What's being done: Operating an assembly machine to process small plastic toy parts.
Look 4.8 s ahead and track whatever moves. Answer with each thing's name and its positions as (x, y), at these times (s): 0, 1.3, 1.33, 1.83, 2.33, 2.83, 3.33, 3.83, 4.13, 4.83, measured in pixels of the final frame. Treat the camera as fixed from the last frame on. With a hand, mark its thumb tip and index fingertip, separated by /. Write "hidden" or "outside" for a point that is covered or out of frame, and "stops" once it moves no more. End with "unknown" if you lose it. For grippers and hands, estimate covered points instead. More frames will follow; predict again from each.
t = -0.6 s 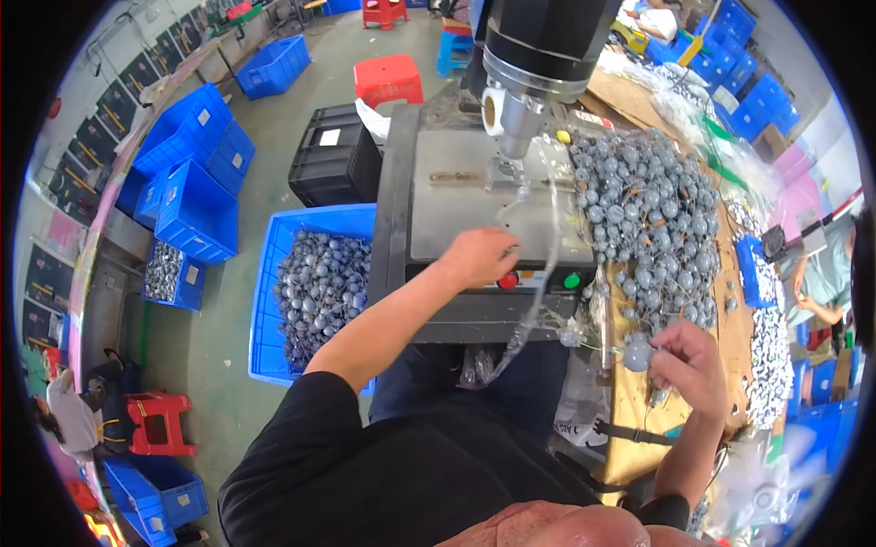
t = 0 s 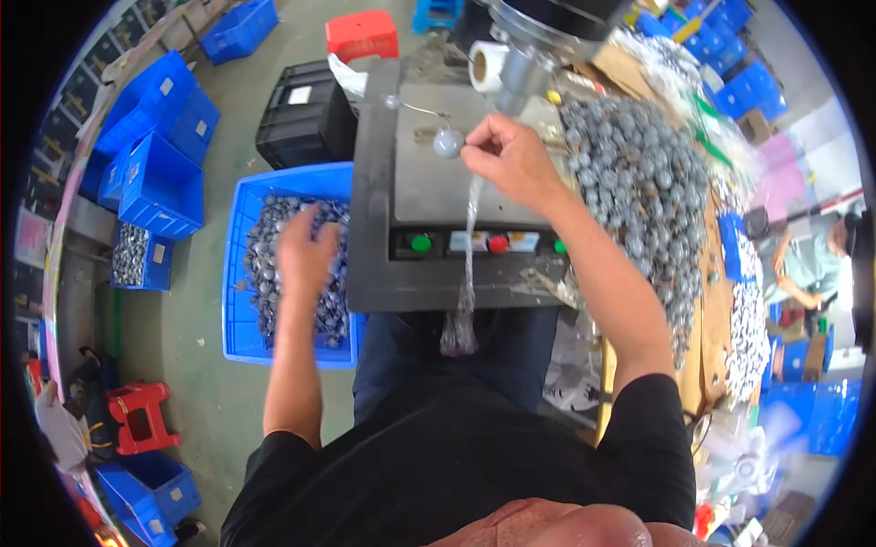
clear plastic film strip: (471, 226) (553, 219) (552, 220) (478, 236) (477, 231) (477, 231) (477, 231) (564, 237) (548, 241) (548, 241)
grey plastic ball toy part with cord: (448, 142) (493, 124) (493, 124) (493, 124) (493, 124) (493, 124) (493, 124) (493, 124) (492, 123) (286, 200)
grey plastic ball toy part with cord: hidden hidden hidden hidden hidden hidden (745, 327) (742, 304) (733, 286) (495, 200)
left hand: (331, 226)/(311, 208) (416, 234)/(378, 197) (417, 238)/(379, 200) (413, 245)/(376, 200) (404, 239)/(371, 202) (407, 239)/(379, 199) (460, 177)/(445, 160) (560, 184)/(544, 174) (502, 140)/(477, 112) (310, 197)/(277, 189)
right hand: (463, 157)/(472, 153) (537, 140)/(548, 132) (545, 150)/(554, 142) (475, 203)/(481, 196) (547, 226)/(543, 230) (683, 334)/(688, 348) (756, 312)/(750, 308) (745, 298)/(745, 282) (746, 280)/(742, 275) (522, 208)/(527, 197)

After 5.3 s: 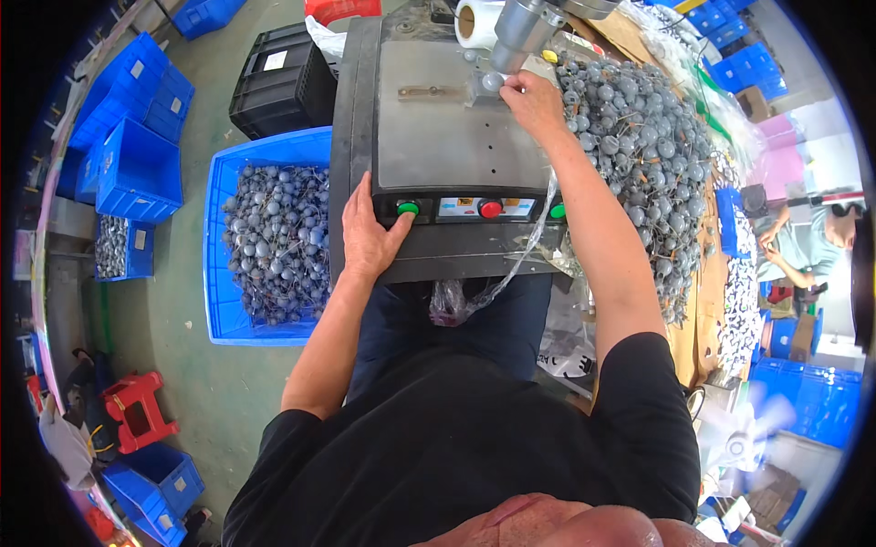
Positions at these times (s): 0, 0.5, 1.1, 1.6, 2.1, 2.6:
clear plastic film strip: (550, 194) (533, 184) (478, 201) (478, 201) (478, 201) (507, 198)
grey plastic ball toy part with cord: hidden hidden (644, 335) (649, 322) (714, 324) (684, 321)
left hand: (402, 213)/(363, 174) (398, 213)/(359, 173) (397, 206)/(360, 173) (398, 206)/(371, 169) (394, 174)/(366, 138) (539, 118)/(519, 118)
right hand: (502, 88)/(508, 81) (514, 123)/(517, 120) (553, 190)/(549, 195) (642, 317)/(654, 319) (725, 319)/(714, 317) (705, 303)/(694, 302)

